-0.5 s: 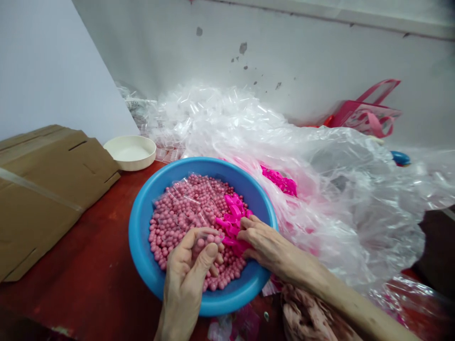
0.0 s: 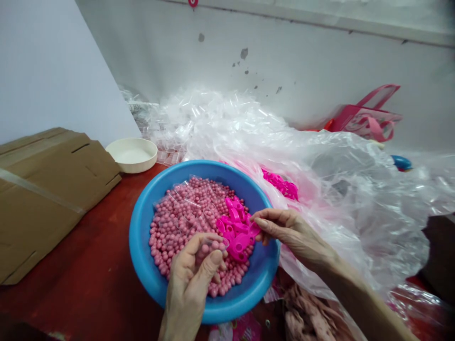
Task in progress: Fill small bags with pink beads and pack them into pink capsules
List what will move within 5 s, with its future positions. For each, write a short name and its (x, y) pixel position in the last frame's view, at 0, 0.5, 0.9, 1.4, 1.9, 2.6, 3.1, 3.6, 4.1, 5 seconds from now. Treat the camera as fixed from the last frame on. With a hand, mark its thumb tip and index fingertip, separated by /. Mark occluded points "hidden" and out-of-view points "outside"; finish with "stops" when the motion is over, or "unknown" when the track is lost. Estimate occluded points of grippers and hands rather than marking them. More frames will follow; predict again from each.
small clear bag of pink beads: (210, 252) (211, 252) (213, 254) (217, 260) (220, 264) (217, 259) (218, 263) (217, 273) (216, 260) (217, 259)
bright pink plastic capsule: (252, 229) (252, 229) (243, 246) (232, 246) (231, 250) (234, 245) (235, 252) (233, 260) (247, 257) (249, 259)
left hand: (221, 246)/(221, 241) (223, 246)/(224, 243) (224, 249)/(226, 244) (231, 259)/(232, 248) (235, 265)/(240, 259) (231, 260)/(234, 250) (235, 262)/(240, 265) (241, 270)/(243, 274) (230, 259)/(230, 235) (230, 258)/(229, 237)
right hand: (254, 219)/(249, 225) (247, 235)/(244, 228) (249, 245)/(245, 242) (243, 248)/(230, 238) (244, 250)/(231, 246) (250, 252)/(236, 237) (247, 262)/(230, 247) (242, 266)/(221, 248) (242, 266)/(231, 243) (246, 258)/(228, 247)

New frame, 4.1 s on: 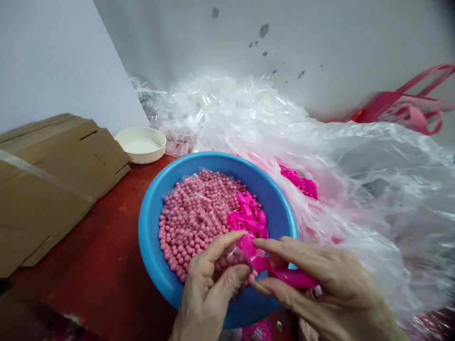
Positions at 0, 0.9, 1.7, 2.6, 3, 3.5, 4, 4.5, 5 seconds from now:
small clear bag of pink beads: (231, 262) (232, 262) (232, 267) outside outside (268, 312) (255, 291) (250, 287) (244, 278)
bright pink plastic capsule: (272, 266) (276, 270) (292, 283) outside outside outside (307, 311) (292, 301) (273, 275)
left hand: (248, 263)/(247, 236) (249, 262)/(246, 238) (252, 267)/(246, 242) outside/(285, 303) unknown
right hand: (264, 274)/(253, 249) (271, 267)/(251, 254) (271, 299)/(254, 255) outside/(280, 320) outside/(320, 337) (311, 327)/(315, 305) (295, 309)/(292, 297) (299, 329)/(278, 286) (285, 294)/(273, 270)

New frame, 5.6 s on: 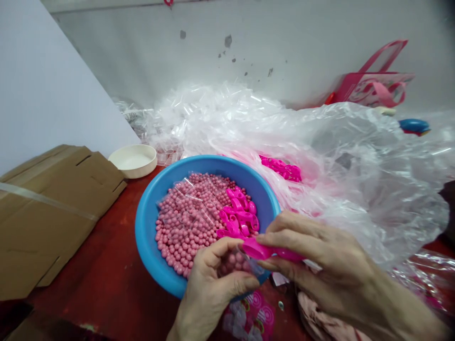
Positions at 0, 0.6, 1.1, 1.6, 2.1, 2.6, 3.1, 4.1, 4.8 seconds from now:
small clear bag of pink beads: (232, 261) (227, 259) (230, 254) (233, 257) (229, 258) (225, 260) (226, 258) (229, 259) (230, 251)
bright pink plastic capsule: (267, 251) (246, 237) (235, 230) (237, 238) (235, 240) (231, 236) (225, 228) (230, 226) (234, 223)
left hand: (262, 279)/(253, 254) (251, 264)/(251, 248) (241, 257)/(240, 246) (239, 261)/(240, 245) (237, 265)/(234, 248) (236, 262)/(235, 248) (232, 247)/(232, 245) (230, 239)/(226, 237) (234, 242)/(224, 234)
right hand: (268, 255)/(260, 255) (236, 237)/(244, 232) (249, 246)/(245, 240) (250, 243)/(250, 256) (251, 247)/(243, 257) (243, 245)/(239, 250) (231, 241)/(234, 253) (226, 233)/(240, 250) (237, 238)/(241, 250)

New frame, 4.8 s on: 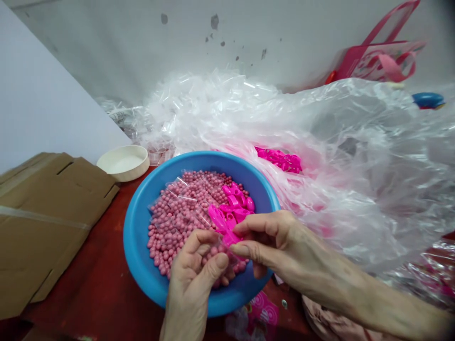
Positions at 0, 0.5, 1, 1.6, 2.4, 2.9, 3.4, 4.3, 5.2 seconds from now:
small clear bag of pink beads: (223, 260) (221, 264) (220, 265) (221, 265) (220, 264) (221, 264) (222, 266) (168, 251) hidden
bright pink plastic capsule: (225, 227) (227, 232) (227, 240) (227, 245) (226, 242) (229, 241) (230, 240) (220, 220) (209, 199)
left hand: (227, 249)/(217, 239) (244, 271)/(227, 251) (243, 266)/(235, 254) (242, 266)/(240, 259) (236, 262)/(235, 253) (238, 267)/(235, 252) (226, 271)/(224, 251) (179, 251)/(174, 250) (173, 236)/(170, 227)
right hand: (229, 245)/(234, 257) (246, 252)/(236, 239) (250, 254)/(238, 262) (264, 271)/(239, 273) (244, 255)/(239, 266) (243, 254)/(239, 263) (245, 255)/(248, 268) (216, 233)/(228, 232) (212, 209)/(209, 205)

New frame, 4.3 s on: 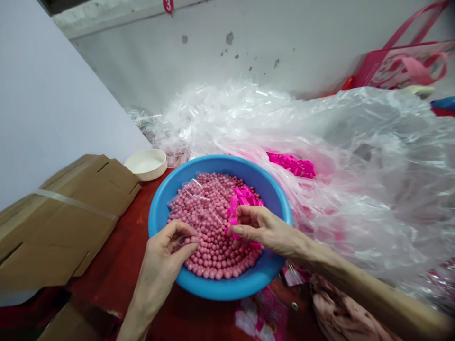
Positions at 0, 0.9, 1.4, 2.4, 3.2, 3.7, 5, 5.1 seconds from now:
bright pink plastic capsule: (233, 216) (223, 199) (236, 202) (253, 235) (234, 236) (224, 227) (240, 262) (233, 254)
small clear bag of pink beads: hidden (189, 227) (185, 228) (226, 250) (226, 252) (222, 254) stops
left hand: (196, 241)/(192, 240) (190, 229)/(187, 221) (189, 226)/(193, 221) (239, 252)/(241, 239) (235, 252)/(239, 247) (228, 252)/(225, 235) (246, 285)/(233, 257) (246, 279)/(233, 256)
right hand: (230, 227)/(240, 227) (225, 208)/(222, 205) (227, 207)/(233, 214) (251, 248)/(243, 248) (274, 276)/(243, 245) (228, 230)/(228, 252) (259, 274)/(233, 253) (248, 267)/(224, 257)

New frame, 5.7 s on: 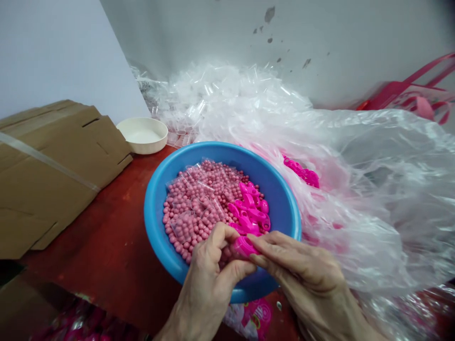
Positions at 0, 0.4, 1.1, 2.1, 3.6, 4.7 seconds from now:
bright pink plastic capsule: (246, 246) (247, 241) (253, 240) (240, 228) (236, 231) (240, 246)
left hand: (251, 258)/(245, 254) (249, 252)/(243, 244) (247, 241)/(247, 235) (242, 236)/(249, 229) (238, 233)/(241, 226) (246, 246)/(254, 236)
right hand: (260, 255)/(244, 241) (268, 266)/(251, 225) (254, 263)/(250, 216) (255, 233)/(235, 220) (232, 251)/(236, 215) (234, 268)/(242, 259)

